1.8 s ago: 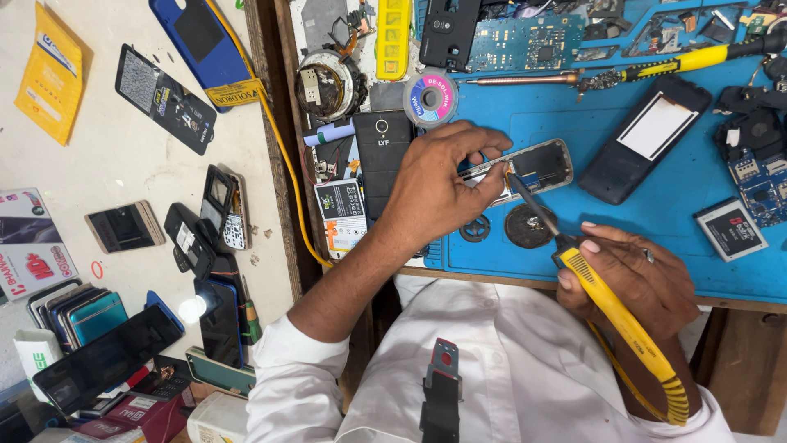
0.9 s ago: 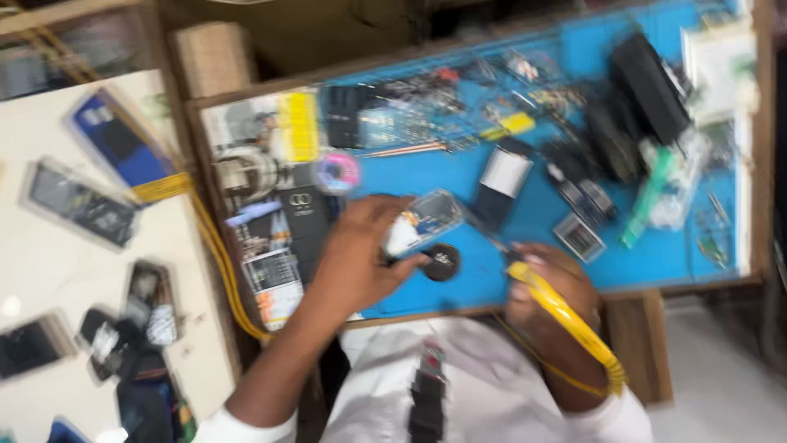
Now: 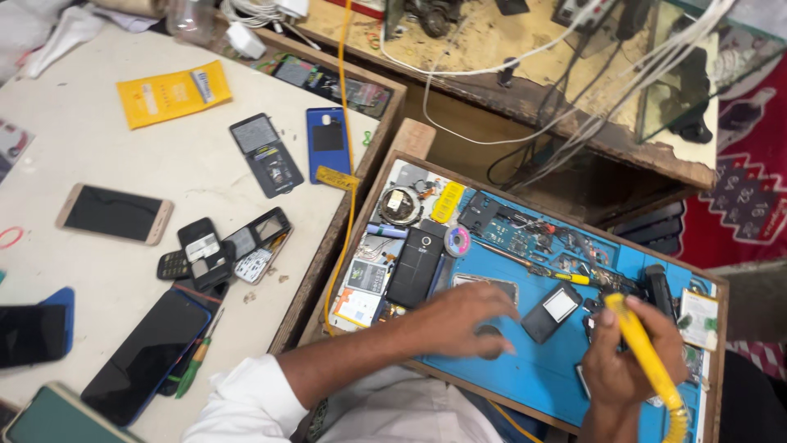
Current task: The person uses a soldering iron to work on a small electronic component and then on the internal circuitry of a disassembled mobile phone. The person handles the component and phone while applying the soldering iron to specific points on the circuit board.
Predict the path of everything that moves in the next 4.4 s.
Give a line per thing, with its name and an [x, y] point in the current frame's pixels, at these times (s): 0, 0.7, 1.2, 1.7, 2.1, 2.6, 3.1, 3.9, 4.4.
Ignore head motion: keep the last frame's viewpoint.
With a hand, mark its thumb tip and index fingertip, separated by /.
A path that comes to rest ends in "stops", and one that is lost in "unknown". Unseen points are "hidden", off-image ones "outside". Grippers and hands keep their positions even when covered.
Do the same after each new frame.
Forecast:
yellow corded soldering iron: [639, 347] outside outside hidden hidden hidden hidden hidden hidden
left hand: [505, 357]/[518, 321] [397, 250]/[388, 188] [387, 239]/[393, 197] [381, 236]/[374, 193] [425, 220]/[431, 165] [426, 277]/[419, 225] [415, 296]/[418, 259] [474, 272]/[481, 254] [419, 251]/[423, 240]
right hand: [608, 304]/[629, 301] outside outside [483, 94]/[494, 71] outside/[453, 442] [405, 334]/[400, 298] outside/[306, 402] [573, 343]/[577, 338] [597, 352]/[602, 347]

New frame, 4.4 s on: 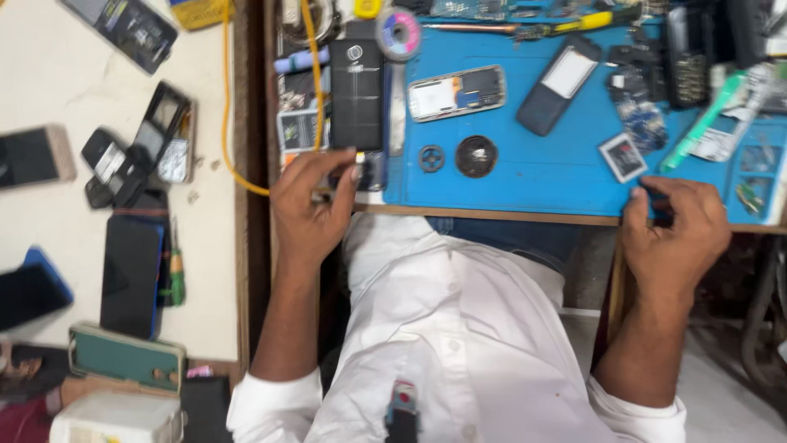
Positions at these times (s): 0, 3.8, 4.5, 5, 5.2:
left hand: [347, 170]/[343, 154] [384, 141]/[371, 123] [461, 117]/[443, 103] [439, 121]/[431, 112] [433, 119]/[429, 107]
right hand: [638, 192]/[644, 185] outside [527, 119]/[523, 105] [488, 76]/[474, 60] [468, 80]/[456, 64]

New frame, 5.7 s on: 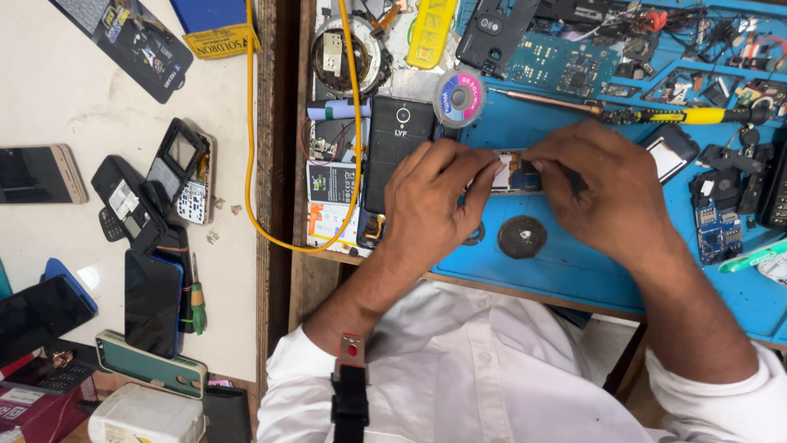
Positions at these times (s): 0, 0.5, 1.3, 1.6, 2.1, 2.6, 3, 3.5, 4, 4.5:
disassembled silver phone body: [516, 172] [516, 172] [516, 172] [516, 172] [516, 172] [516, 172] [534, 179] [582, 191] [520, 146] [499, 134]
small black and silver phone battery: [676, 279] [676, 279] [676, 279] [676, 279] [676, 279] [676, 279] [676, 279] [676, 279] [680, 279] [655, 245]
left hand: [495, 169]/[494, 158] [514, 160]/[510, 149] [502, 157]/[506, 147] [496, 155]/[503, 145] [495, 225]/[498, 215] [481, 216]/[481, 204] [495, 211]/[501, 164] [516, 247]/[533, 168] [492, 206]/[521, 144] [478, 190]/[512, 133]
right hand: [539, 162]/[530, 148] [533, 156]/[524, 147] [538, 160]/[525, 150] [540, 160]/[526, 152] [558, 141]/[551, 140] [567, 149]/[569, 129] [556, 205]/[565, 153] [630, 224]/[693, 139] [661, 300]/[700, 256] [682, 218]/[688, 196]

